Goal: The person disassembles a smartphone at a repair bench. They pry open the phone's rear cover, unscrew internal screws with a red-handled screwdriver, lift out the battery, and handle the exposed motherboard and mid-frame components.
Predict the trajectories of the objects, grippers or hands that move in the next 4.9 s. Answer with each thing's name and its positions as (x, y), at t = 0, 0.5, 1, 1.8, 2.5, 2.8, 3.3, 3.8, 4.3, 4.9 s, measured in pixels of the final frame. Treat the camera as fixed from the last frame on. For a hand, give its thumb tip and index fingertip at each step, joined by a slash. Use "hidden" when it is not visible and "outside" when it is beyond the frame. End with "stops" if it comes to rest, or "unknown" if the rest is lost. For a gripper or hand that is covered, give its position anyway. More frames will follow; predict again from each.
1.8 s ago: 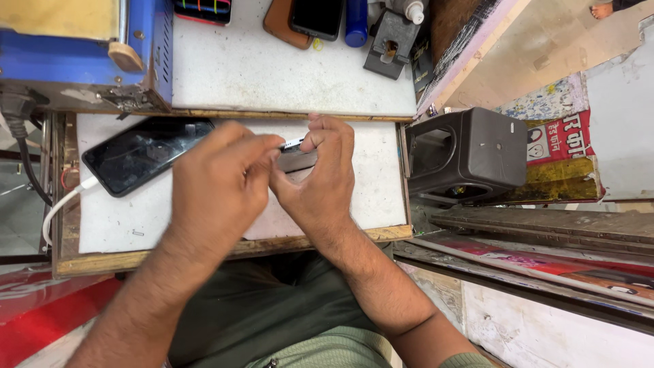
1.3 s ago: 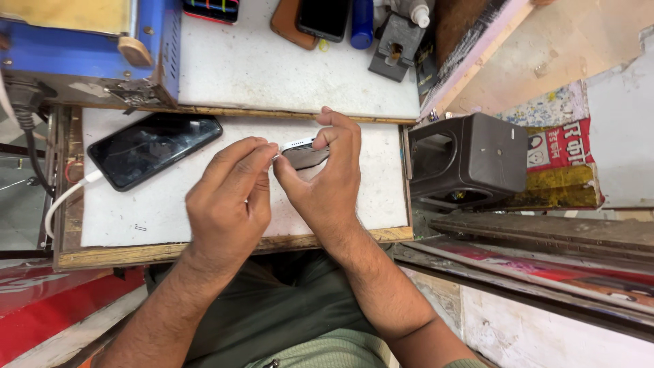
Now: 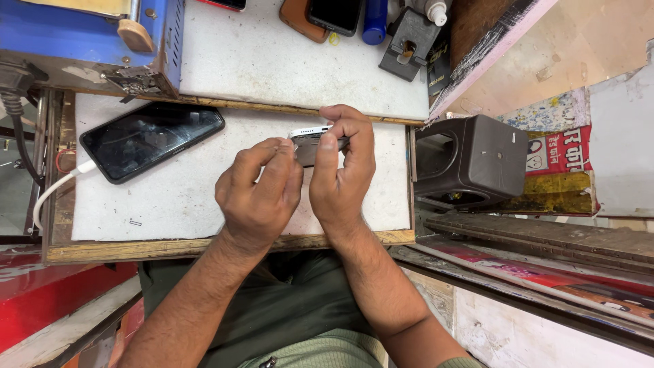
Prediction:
white phone rear cover: (310, 132) (308, 133) (326, 138) (338, 159) (313, 142) (319, 145) (305, 132) (282, 123) (275, 109) (279, 119)
phone body with battery and green motherboard: (311, 150) (307, 154) (331, 154) (351, 169) (322, 152) (332, 160) (342, 184) (351, 189) (348, 195) (307, 176)
thin flat metal pry blade: (293, 148) (274, 142) (298, 163) (145, 97) stops
left hand: (291, 150)/(288, 140) (288, 143)/(286, 130) (298, 167)/(296, 159) (280, 180)/(282, 160) (293, 184)/(293, 161) (294, 188)/(295, 151) (289, 183)/(283, 148) (293, 179)/(278, 153) (237, 134)/(240, 105) (251, 147)/(224, 111)
right hand: (327, 136)/(329, 130) (328, 136)/(337, 136) (356, 144)/(358, 132) (376, 140)/(364, 126) (344, 136)/(341, 124) (359, 146)/(345, 119) (380, 185)/(367, 145) (396, 182)/(389, 157) (392, 190)/(374, 171) (320, 219)/(339, 155)

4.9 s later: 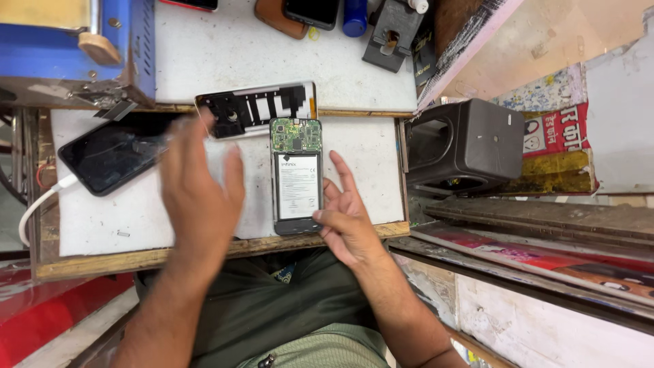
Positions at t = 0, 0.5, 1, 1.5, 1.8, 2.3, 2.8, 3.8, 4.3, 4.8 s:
phone body with battery and green motherboard: (297, 176) (272, 191) (273, 193) (270, 193) (270, 192) (271, 192) (276, 195) stops
left hand: (237, 151)/(206, 116) (260, 184)/(270, 164) (261, 212)/(254, 176) (250, 194)/(239, 161) (217, 173)/(218, 158) (217, 172)/(219, 160) (221, 180)/(218, 167) (229, 189)/(230, 177) (228, 193)/(228, 182) (224, 196)/(223, 185)
right hand: (314, 217)/(331, 151) (348, 173)/(350, 142) (319, 199)/(314, 177) (300, 197)/(294, 175) (303, 193)/(293, 177) (313, 197)/(295, 184) (338, 173)/(332, 159) (365, 13)/outside unknown

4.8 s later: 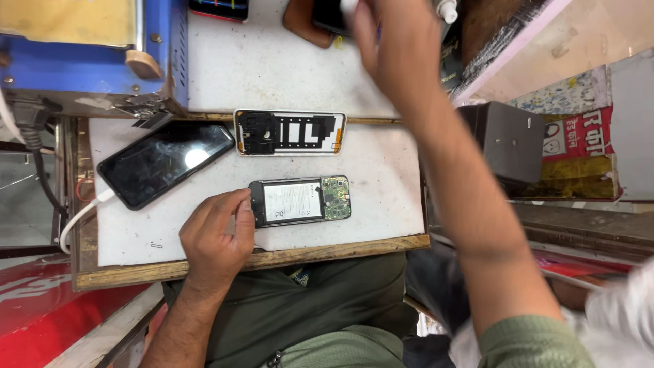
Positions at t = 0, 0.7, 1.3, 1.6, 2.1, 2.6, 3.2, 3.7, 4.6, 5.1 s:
white phone rear cover: (290, 133) (290, 133) (290, 133) (290, 133) (290, 133) (299, 142) (297, 151) (289, 151) stops
red-handled screwdriver: hidden (214, 184) (219, 177) (219, 175) (240, 175) (240, 174) (248, 176) (246, 175) (236, 166) (231, 166)
left hand: (246, 200)/(246, 190) (224, 181)/(187, 160) (228, 169)/(202, 152) (230, 167)/(202, 151) (257, 175)/(236, 158) (250, 176)/(237, 162) (248, 181)/(252, 157) (249, 178)/(249, 158) (256, 171)/(236, 153) (246, 177)/(230, 151)

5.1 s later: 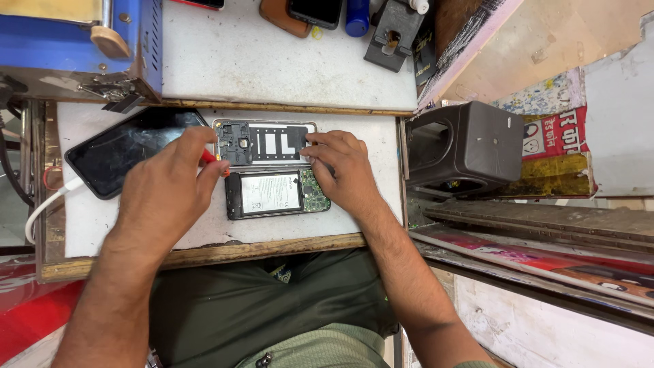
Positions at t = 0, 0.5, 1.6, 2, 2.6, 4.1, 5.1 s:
red-handled screwdriver: (209, 157) (206, 153) (205, 151) (167, 147) (114, 148) (219, 168) (223, 163)
black smartphone with white charging cable: (134, 150) (134, 150) (134, 150) (134, 150) (149, 146) (123, 157) (123, 157)
left hand: (225, 169)/(208, 142) (226, 162)/(204, 143) (224, 157)/(202, 141) (183, 144)/(148, 112) (154, 183)/(113, 128) (232, 169)/(225, 146) (228, 165)/(218, 135)
right hand: (315, 163)/(304, 153) (313, 164)/(302, 154) (244, 176)/(240, 162) (255, 168)/(257, 163) (313, 129)/(304, 114) (303, 145)/(289, 134) (291, 157)/(277, 144)

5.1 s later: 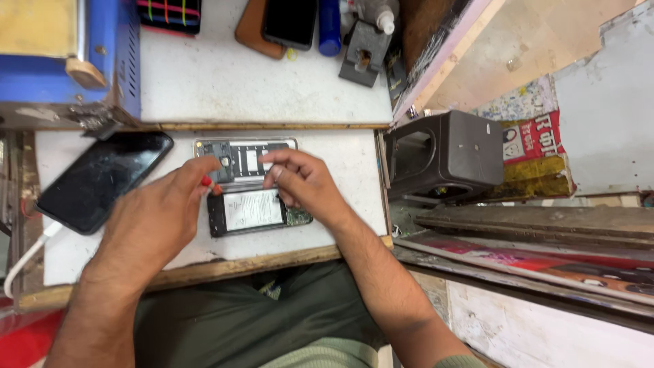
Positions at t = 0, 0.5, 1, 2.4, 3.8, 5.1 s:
red-handled screwdriver: (206, 182) (213, 180) (199, 178) (227, 171) (190, 203) (191, 197)
left hand: (211, 184)/(200, 155) (223, 182)/(214, 151) (213, 183)/(199, 160) (239, 175)/(211, 148) (208, 210)/(191, 185) (210, 206)/(197, 184)
right hand: (274, 172)/(260, 161) (278, 169)/(263, 162) (286, 159)/(265, 163) (258, 177)/(254, 166) (250, 196)/(244, 188) (252, 198)/(245, 189)

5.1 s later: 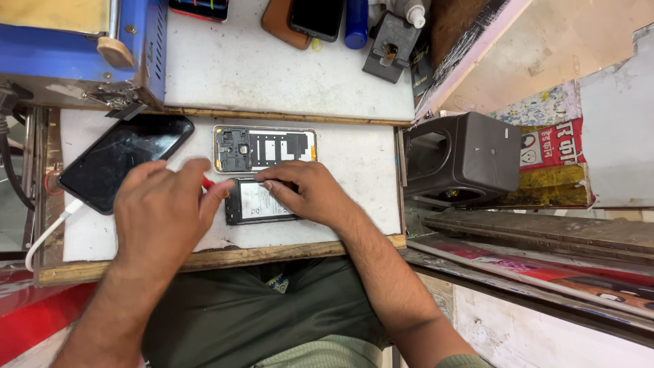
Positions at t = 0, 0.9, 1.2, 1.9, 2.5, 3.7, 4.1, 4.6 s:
red-handled screwdriver: (207, 184) (231, 180) (217, 177) (211, 197) (240, 194) hidden (228, 186) (227, 186)
left hand: (225, 194)/(213, 171) (248, 182)/(225, 161) (236, 178)/(210, 155) (229, 200)/(210, 178) (247, 202)/(240, 177) (240, 203)/(245, 173) (241, 197)/(237, 171) (235, 192)/(233, 171)
right hand: (266, 189)/(259, 179) (264, 194)/(261, 179) (284, 163)/(281, 153) (280, 172)/(271, 163) (269, 196)/(260, 187) (265, 207)/(256, 189) (266, 205)/(254, 186) (263, 203)/(254, 184)

